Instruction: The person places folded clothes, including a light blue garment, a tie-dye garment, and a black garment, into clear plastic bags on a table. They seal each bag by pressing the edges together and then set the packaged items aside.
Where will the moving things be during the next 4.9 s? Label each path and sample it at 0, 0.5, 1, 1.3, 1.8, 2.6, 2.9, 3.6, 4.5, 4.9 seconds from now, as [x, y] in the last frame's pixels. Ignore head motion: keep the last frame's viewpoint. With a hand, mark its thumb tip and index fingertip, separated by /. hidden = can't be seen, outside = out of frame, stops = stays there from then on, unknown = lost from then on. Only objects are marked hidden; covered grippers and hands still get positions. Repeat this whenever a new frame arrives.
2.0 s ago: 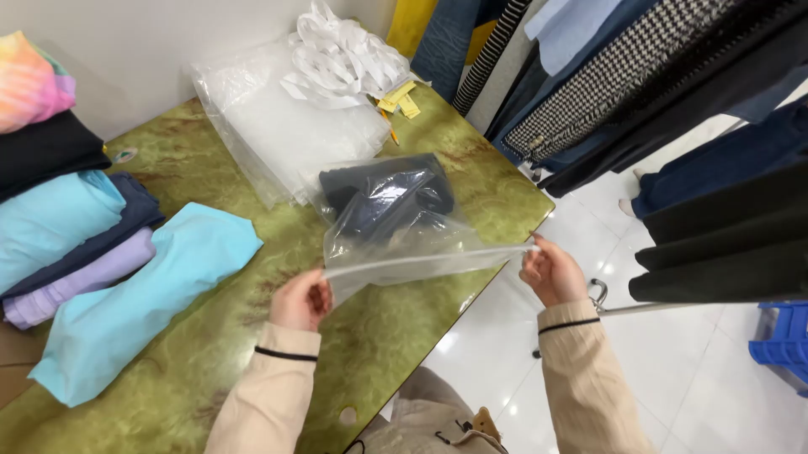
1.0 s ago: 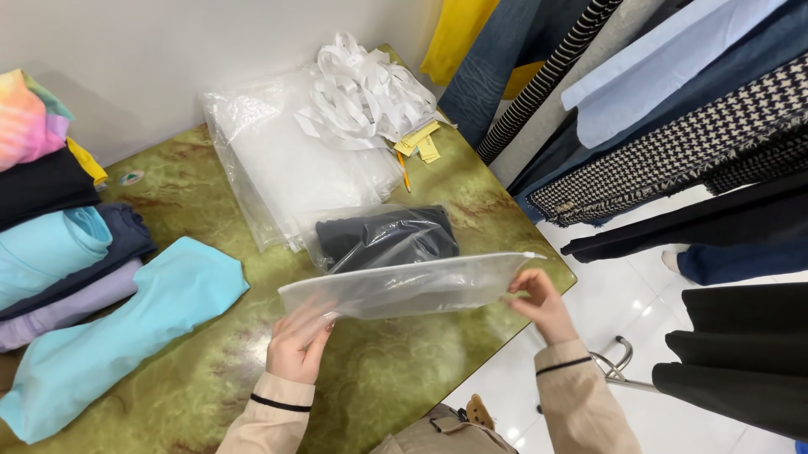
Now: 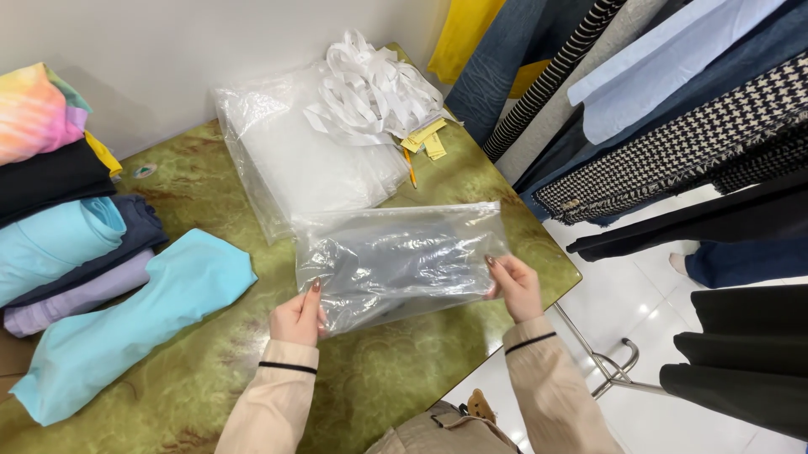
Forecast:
clear plastic bag with dark garment: [400, 265] [390, 265] [389, 259] [388, 262] [389, 264] [387, 267] [386, 268] [389, 267] [457, 242] [474, 227]
left hand: [320, 287]/[327, 322] [326, 285]/[291, 263] [384, 258]/[373, 221] [384, 260]/[371, 224] [380, 255]/[368, 224] [378, 257]/[367, 229] [374, 259]/[366, 231] [352, 264]/[313, 251] [413, 251]/[404, 254] [386, 244]/[378, 245]
right hand: [489, 264]/[488, 269] [466, 256]/[505, 226] [399, 243]/[406, 211] [395, 246]/[402, 214] [392, 242]/[399, 214] [387, 246]/[394, 218] [387, 247]/[394, 219] [431, 241]/[443, 215] [512, 201]/[514, 198] [489, 195]/[508, 171]

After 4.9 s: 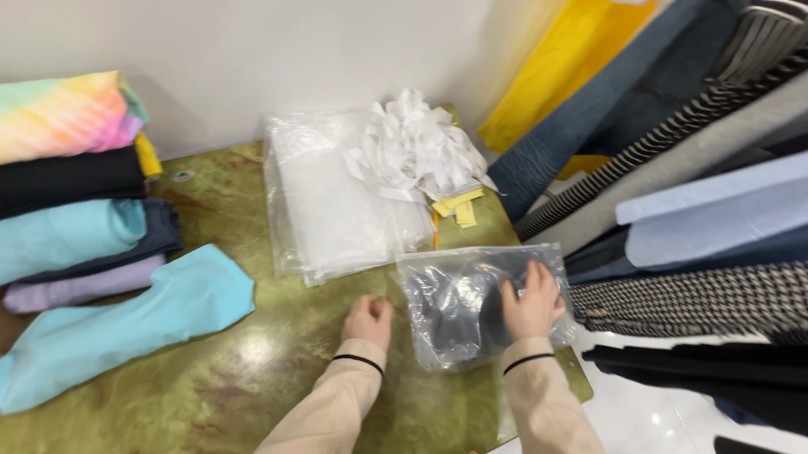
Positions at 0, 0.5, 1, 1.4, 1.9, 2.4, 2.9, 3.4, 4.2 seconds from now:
clear plastic zip bag: hidden [337, 195] [327, 194] [329, 216] [353, 264] [377, 296] [315, 307] [292, 317] [288, 322]
left hand: [387, 305]/[379, 302] [281, 263]/[251, 274] [296, 242]/[291, 250] [296, 247]/[312, 253] [279, 319]/[260, 326] [268, 347]/[271, 347] [221, 394]/[223, 400] [245, 388]/[246, 391] [243, 415]/[241, 408]
right hand: [504, 283]/[530, 264] [420, 293]/[433, 270] [408, 283]/[429, 244] [340, 244]/[327, 234] [367, 273]/[349, 277] [410, 308]/[392, 308] [438, 307]/[486, 295] outside/[219, 428] [249, 425]/[235, 413]

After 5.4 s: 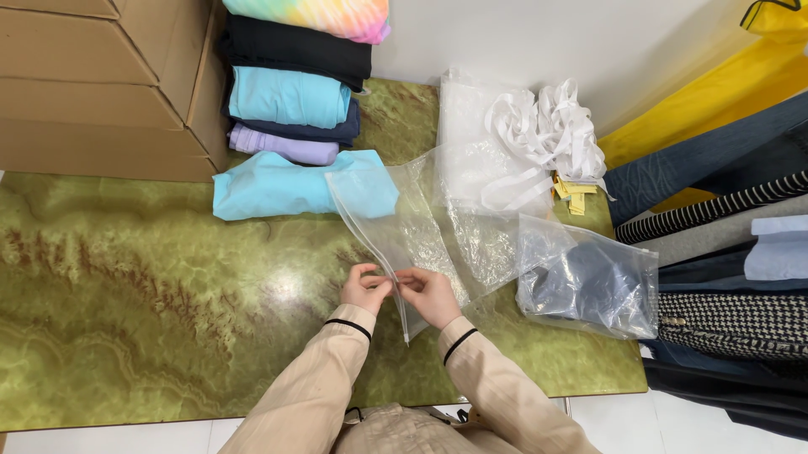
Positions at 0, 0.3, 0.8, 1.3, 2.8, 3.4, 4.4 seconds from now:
clear plastic zip bag: [438, 230] [438, 230] [453, 222] [465, 210] [433, 220] [435, 219] [443, 236]
light blue garment: [303, 189] [303, 189] [303, 189] [309, 188] [288, 300] [288, 290] [359, 253]
left hand: [393, 285]/[379, 271] [392, 286]/[388, 276] [372, 268]/[371, 274] [326, 207]/[315, 165] [309, 301]/[306, 264] [309, 300]/[304, 258] [381, 233]/[369, 203]
right hand: [397, 290]/[392, 275] [391, 283]/[394, 279] [445, 226]/[437, 240] [427, 224]/[428, 242] [388, 250]/[398, 262] [385, 254]/[393, 265] [364, 290]/[376, 298]

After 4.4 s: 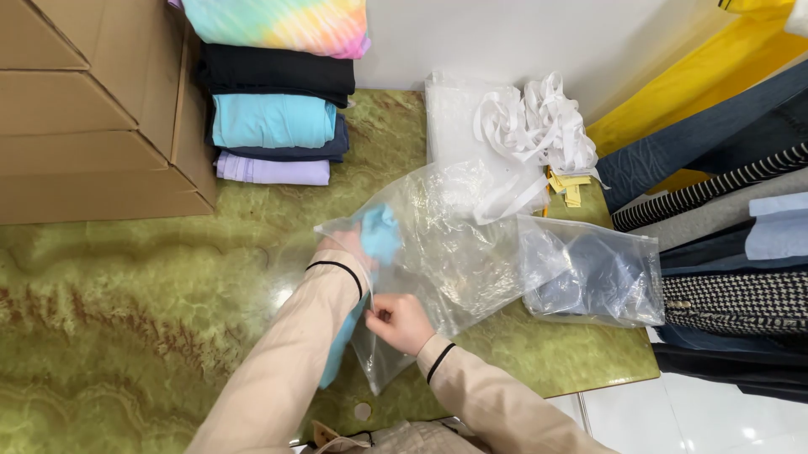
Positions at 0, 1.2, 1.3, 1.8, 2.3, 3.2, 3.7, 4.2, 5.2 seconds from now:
clear plastic zip bag: [442, 252] [430, 258] [430, 257] [436, 255] [422, 269] [424, 262] [419, 266] [422, 262] [408, 272]
light blue garment: [357, 277] [379, 270] [384, 266] [429, 254] [426, 256] [415, 266] [421, 261] [421, 261] [406, 267]
left hand: [378, 257]/[363, 226] [382, 311]/[358, 303] [388, 303]/[367, 295] [448, 294]/[454, 288] [325, 234]/[298, 238] [364, 359]/[364, 363] [391, 373]/[356, 327] [397, 338]/[386, 344] [380, 380]/[372, 391]
right hand: [367, 316]/[380, 323] [377, 362]/[391, 366] [379, 362]/[392, 366] [387, 376]/[403, 384] [485, 309]/[482, 319] [483, 218]/[483, 222] [490, 350]/[487, 365] [440, 345]/[454, 307] [395, 299]/[409, 244]

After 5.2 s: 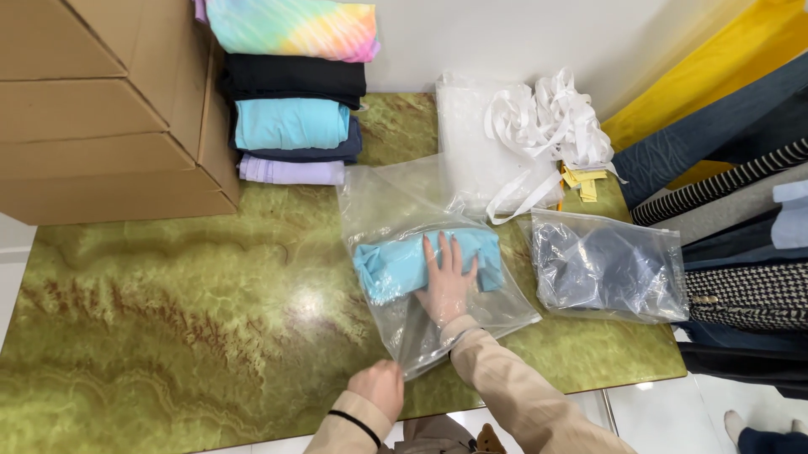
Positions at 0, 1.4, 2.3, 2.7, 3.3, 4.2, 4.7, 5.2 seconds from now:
clear plastic zip bag: [427, 265] [406, 298] [393, 284] [389, 290] [372, 297] [360, 306] [379, 305] [389, 317]
light blue garment: [424, 261] [371, 218] [366, 207] [366, 207] [364, 216] [368, 225] stops
left hand: [400, 370]/[393, 382] [375, 435]/[369, 435] [370, 437]/[366, 440] [365, 422]/[369, 435] [282, 411]/[285, 415] [450, 393]/[450, 411] [364, 401]/[367, 412] [313, 430]/[318, 443]
right hand: [414, 292]/[427, 237] [340, 241]/[401, 207] [481, 364]/[474, 354] [522, 359]/[521, 363] [475, 364]/[476, 367] [454, 402]/[453, 415] [497, 391]/[498, 401] [509, 393]/[519, 411]

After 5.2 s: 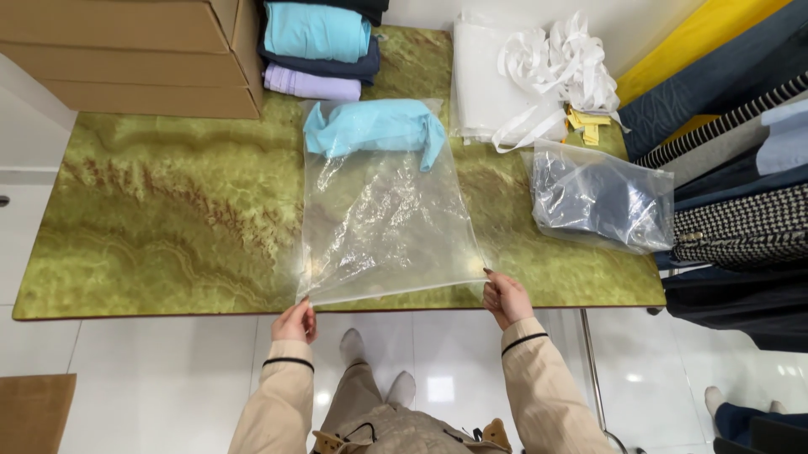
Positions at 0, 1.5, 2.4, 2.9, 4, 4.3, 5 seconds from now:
clear plastic zip bag: [385, 202] [377, 196] [370, 169] [372, 191] [371, 182] [370, 186] [373, 190]
light blue garment: [374, 129] [374, 129] [373, 195] [375, 207] [373, 194] stops
left hand: [309, 300]/[313, 312] [312, 222]/[327, 206] [299, 191]/[303, 192] [293, 211]/[300, 231] [372, 176]/[367, 149] [370, 179]/[365, 153] [364, 180]/[353, 157]
right hand: [487, 272]/[494, 285] [443, 199]/[434, 188] [457, 196]/[454, 206] [458, 208]/[457, 220] [386, 172]/[402, 148] [384, 174]/[399, 154] [400, 174]/[408, 159]

